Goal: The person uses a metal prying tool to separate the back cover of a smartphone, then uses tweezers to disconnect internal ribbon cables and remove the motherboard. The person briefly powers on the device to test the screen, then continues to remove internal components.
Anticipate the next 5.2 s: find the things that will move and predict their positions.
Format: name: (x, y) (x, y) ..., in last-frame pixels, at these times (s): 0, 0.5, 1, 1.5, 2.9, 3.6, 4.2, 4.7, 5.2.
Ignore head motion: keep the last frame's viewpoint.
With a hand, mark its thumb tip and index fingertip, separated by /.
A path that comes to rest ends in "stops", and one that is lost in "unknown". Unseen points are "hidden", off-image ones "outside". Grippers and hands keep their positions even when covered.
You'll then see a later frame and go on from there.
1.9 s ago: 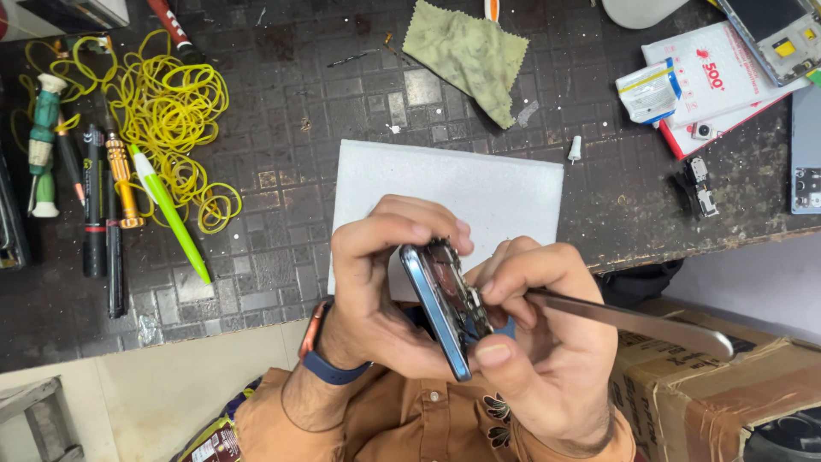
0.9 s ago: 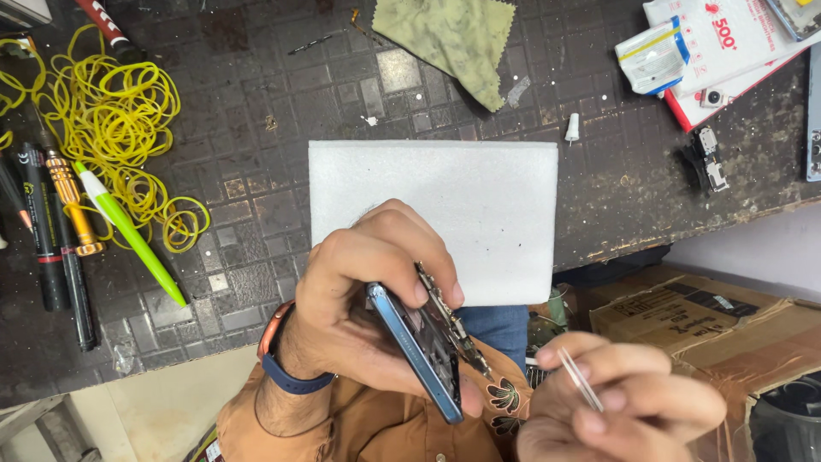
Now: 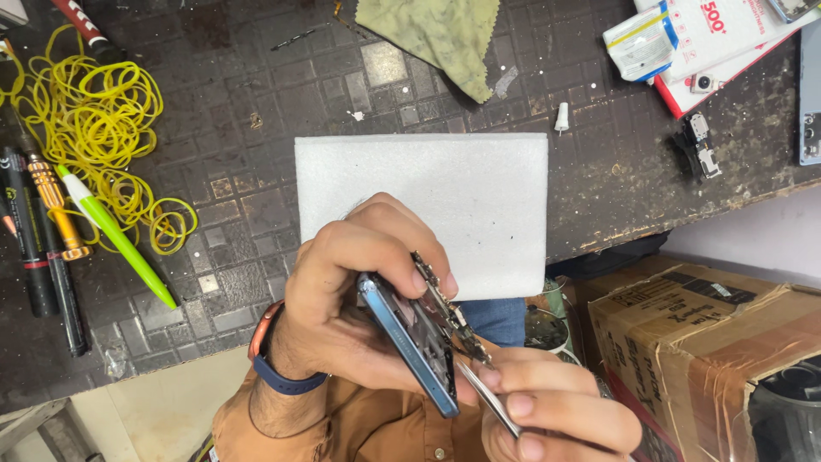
blue smartphone with open back: (410, 341) (405, 341) (404, 345) (397, 344) (390, 305) (393, 299) (380, 317) (412, 337) (402, 344)
metal tweezers: (493, 403) (471, 381) (472, 387) (509, 412) (449, 369) (530, 325) (625, 364) (549, 425) (500, 418)
phone motherboard: (450, 309) (450, 310) (454, 312) (442, 312) (373, 320) (374, 317) (390, 329) (444, 324) (440, 326)
left hand: (468, 390)/(410, 278) (463, 384)/(409, 275) (460, 384)/(410, 280) (457, 390)/(398, 284) (443, 353)/(339, 275) (447, 357)/(346, 270) (454, 370)/(360, 272) (472, 403)/(402, 259) (476, 401)/(401, 253)
right hand: (495, 421)/(533, 427) (471, 405)/(514, 416) (467, 415)/(501, 424) (505, 394)/(532, 389) (434, 321)/(397, 276) (492, 313)/(462, 290) (570, 340)/(532, 312) (618, 406)/(623, 390) (552, 454)/(560, 423)

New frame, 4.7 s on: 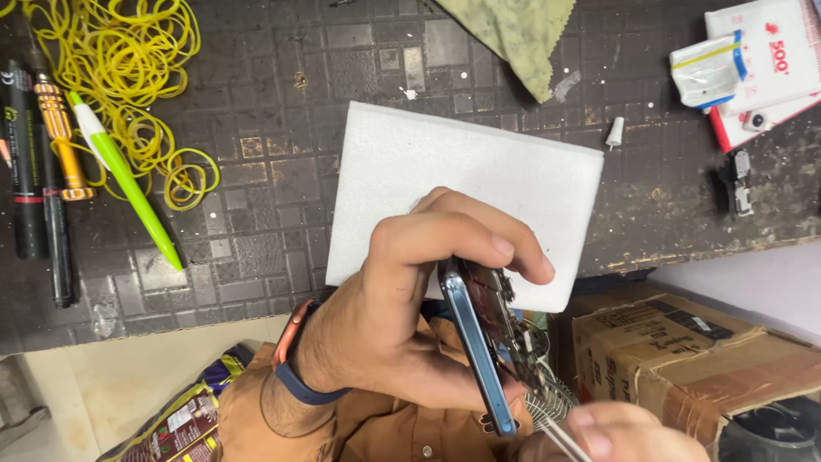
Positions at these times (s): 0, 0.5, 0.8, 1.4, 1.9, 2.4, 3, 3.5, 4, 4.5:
metal tweezers: (562, 439) (528, 430) (528, 428) (523, 401) (515, 401) (495, 393) (479, 387) (437, 378) (418, 380) (406, 374)
phone motherboard: (516, 331) (513, 333) (526, 328) (522, 326) (516, 327) (517, 323) (507, 315) (502, 326) stops
left hand: (525, 417)/(491, 256) (529, 415)/(493, 249) (534, 417)/(497, 242) (531, 415)/(492, 242) (518, 416)/(492, 239) (520, 425)/(493, 234) (523, 414)/(482, 241) (513, 424)/(475, 250) (520, 426)/(479, 261) (516, 421)/(474, 258)
right hand: (638, 430)/(643, 414) outside/(592, 443) (573, 461)/(595, 435) (544, 433)/(578, 413) (525, 436)/(553, 432) (587, 406)/(594, 362) (527, 447)/(516, 387) (601, 452)/(598, 436) outside outside

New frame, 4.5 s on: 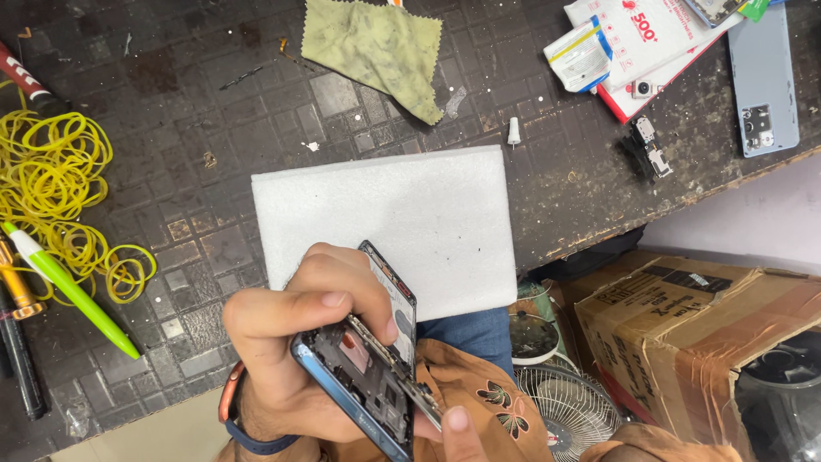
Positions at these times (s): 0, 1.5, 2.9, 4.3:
metal tweezers: (422, 404) (430, 410) (433, 403) (443, 409)
right hand: (620, 459)/(617, 454) (627, 461)/(612, 451) (625, 459)/(623, 451) (623, 444)/(637, 447)

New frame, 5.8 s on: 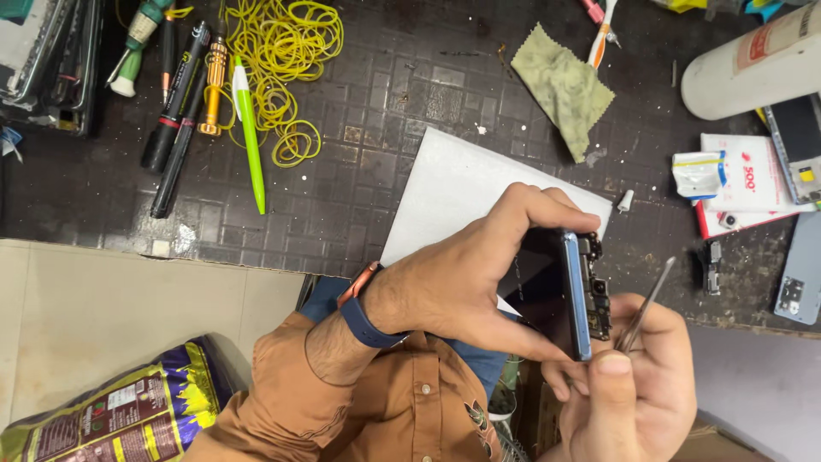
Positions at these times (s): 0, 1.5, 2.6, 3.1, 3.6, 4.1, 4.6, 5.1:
blue smartphone with open back: (554, 293) (505, 248) (505, 320) (507, 323) (494, 317) (499, 309) (493, 314) (496, 319)
metal tweezers: (645, 305) (552, 213) (637, 252) stops
phone motherboard: (595, 287) (531, 235) (521, 252) (520, 247) (510, 243) (511, 250) (506, 253) (508, 259)
left hand: (555, 361)/(565, 227) (563, 296)/(499, 188) (479, 283)/(550, 230) (467, 235)/(562, 227) (463, 231)/(548, 222) (478, 245)/(584, 231) (461, 253)/(553, 256) (508, 269)/(592, 230)
right hand: (615, 343)/(613, 308) (555, 232)/(566, 210) (581, 238)/(574, 212) (561, 235)/(562, 210) (560, 273)/(548, 212) (545, 275)/(534, 205) (545, 275)/(555, 218) (542, 288)/(551, 222)

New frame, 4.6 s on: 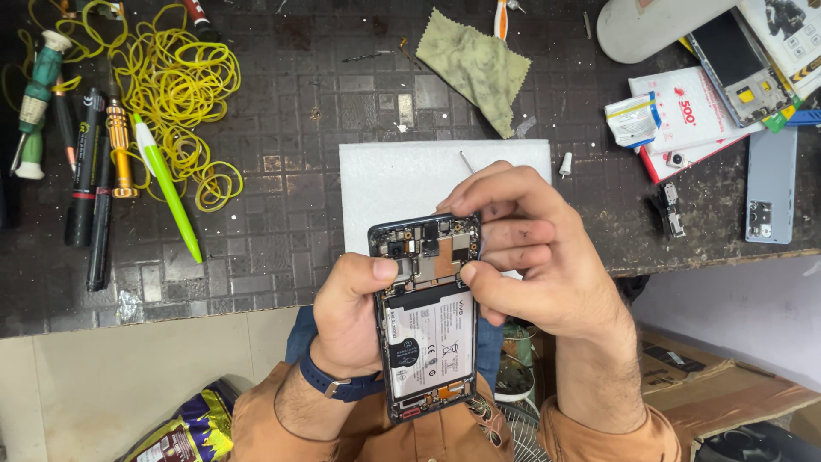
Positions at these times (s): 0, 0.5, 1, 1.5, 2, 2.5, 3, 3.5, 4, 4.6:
blue smartphone with open back: (427, 318) (429, 323) (423, 315) (423, 277) (442, 220) (441, 206) (438, 206) (441, 206) (445, 206) (431, 203)
phone motherboard: (428, 255) (430, 261) (426, 260) (427, 233) (451, 186) (451, 187) (451, 187) (449, 186) (449, 188) (430, 195)
left hand: (383, 265)/(480, 246) (415, 275)/(508, 214) (413, 306)/(490, 202) (414, 288)/(488, 167) (430, 176)/(455, 130) (443, 174)/(454, 141) (449, 165)/(457, 137) (441, 180)/(447, 130) (433, 179)/(448, 144) (463, 183)/(454, 144)
right hand: (471, 269)/(466, 210) (473, 282)/(473, 214) (468, 278)/(499, 174) (466, 253)/(462, 227) (476, 197)/(484, 173) (474, 199)/(484, 170) (472, 198)/(481, 171) (476, 199)/(484, 171) (476, 199)/(486, 172) (467, 201)/(477, 178)

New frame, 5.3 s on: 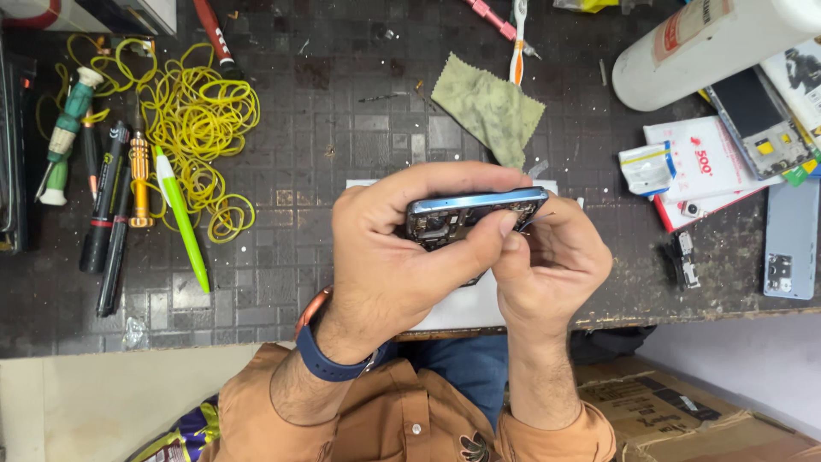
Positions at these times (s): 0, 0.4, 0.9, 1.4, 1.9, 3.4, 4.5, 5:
blue smartphone with open back: (470, 228) (470, 216) (475, 224) (479, 229) (481, 228) (485, 337) (464, 222) (465, 221)
phone motherboard: (468, 223) (470, 200) (483, 203) (488, 207) (491, 203) (442, 326) hidden hidden
left hand: (505, 222)/(505, 175) (504, 198)/(500, 159) (458, 238)/(500, 169) (475, 239)/(488, 197) (477, 237)/(494, 184) (454, 317)/(462, 288) (434, 213)/(435, 191) (437, 213)/(444, 201)
right hand: (506, 230)/(517, 206) (509, 212)/(517, 189) (513, 218)/(520, 193) (516, 214)/(525, 191) (521, 213)/(526, 183) (470, 288)/(442, 239) (556, 223)/(448, 180) (534, 227)/(446, 188)

